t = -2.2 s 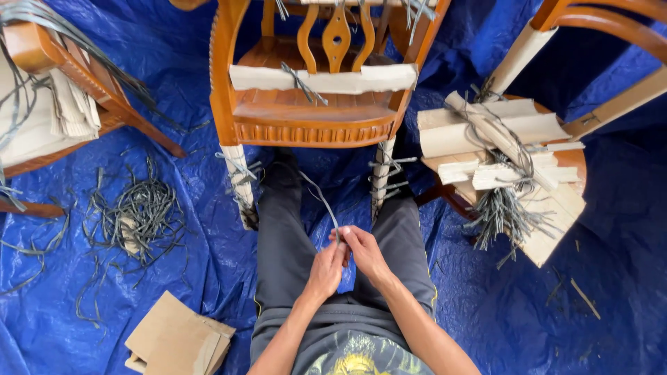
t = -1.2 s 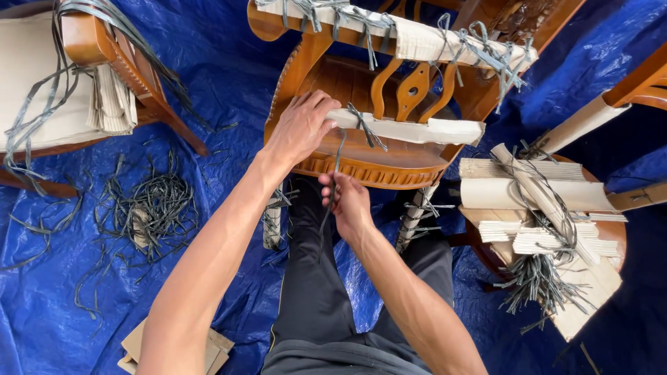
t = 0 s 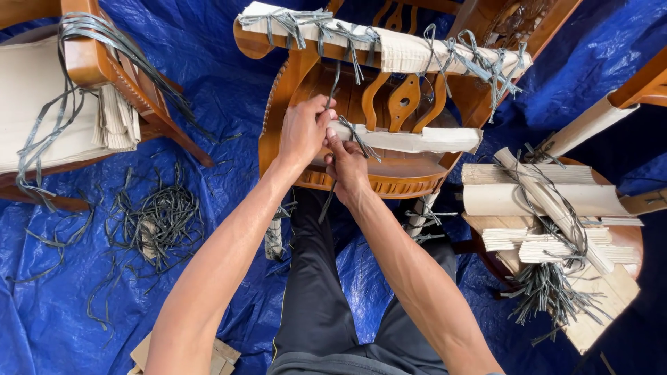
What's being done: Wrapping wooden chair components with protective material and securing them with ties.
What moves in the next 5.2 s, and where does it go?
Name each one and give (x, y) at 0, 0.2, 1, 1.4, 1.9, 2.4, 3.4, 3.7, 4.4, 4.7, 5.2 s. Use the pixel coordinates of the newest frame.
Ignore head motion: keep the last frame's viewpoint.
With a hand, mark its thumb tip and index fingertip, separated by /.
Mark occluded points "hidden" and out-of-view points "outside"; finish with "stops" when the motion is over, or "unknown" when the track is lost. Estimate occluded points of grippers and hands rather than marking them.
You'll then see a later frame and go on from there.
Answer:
gray plastic tie string: (330, 141) (329, 149) (315, 129) (329, 134) (328, 130) (326, 124) (329, 127) (319, 127) (331, 128) (325, 112) (328, 125)
left hand: (331, 111)/(331, 103) (338, 111)/(337, 104) (323, 127)/(324, 117) (326, 135)/(330, 124) (323, 128)/(329, 114) (320, 119)/(327, 113) (328, 133)/(331, 131) (328, 133)/(328, 126) (331, 126)/(329, 124) (335, 110)/(326, 105) (319, 130)/(321, 120)
right hand: (331, 131)/(327, 143) (332, 139)/(322, 150) (333, 95)/(331, 108) (339, 81)/(330, 90) (334, 145)/(332, 133) (324, 138)/(317, 138) (344, 136)/(340, 129) (334, 130)/(328, 121) (333, 127)/(329, 122) (330, 134)/(326, 127) (329, 122)/(334, 130)

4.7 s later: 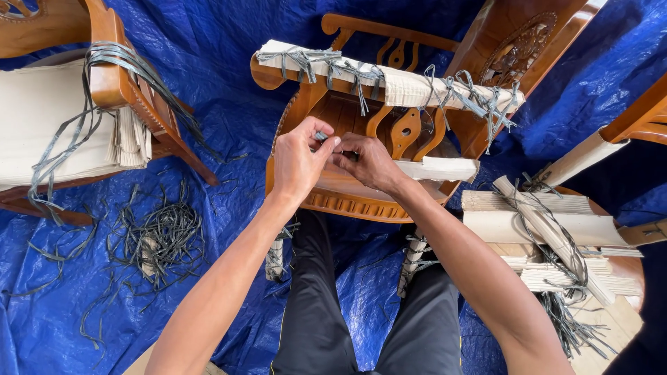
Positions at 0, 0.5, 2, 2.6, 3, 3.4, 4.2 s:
gray plastic tie string: (327, 141) (330, 152) (337, 158) (340, 157) (334, 152) (336, 156) (331, 144)
left hand: (337, 139)/(329, 134) (321, 156)/(324, 147) (332, 157)/(326, 156) (332, 152)/(336, 140) (325, 153)/(322, 153) (327, 172)/(325, 169) (328, 165)/(325, 166)
right hand: (332, 161)/(328, 153) (331, 149)/(336, 157) (339, 159)/(337, 149) (339, 155)/(342, 148) (343, 144)/(339, 138) (343, 139)/(350, 123) (332, 142)/(339, 142)

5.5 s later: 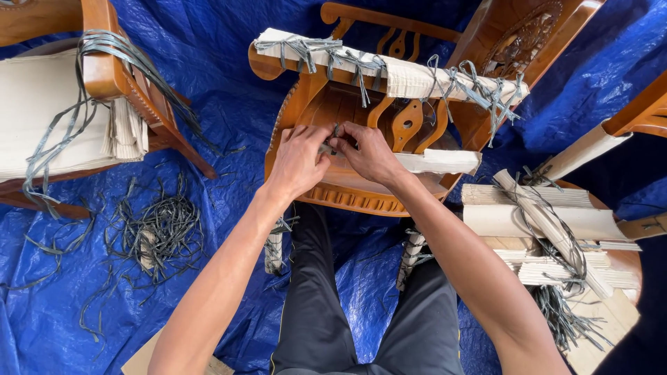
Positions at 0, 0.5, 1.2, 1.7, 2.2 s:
left hand: (324, 151)/(328, 127) (325, 143)/(325, 141) (327, 148)/(330, 129) (328, 149)/(324, 128) (324, 149)/(319, 130)

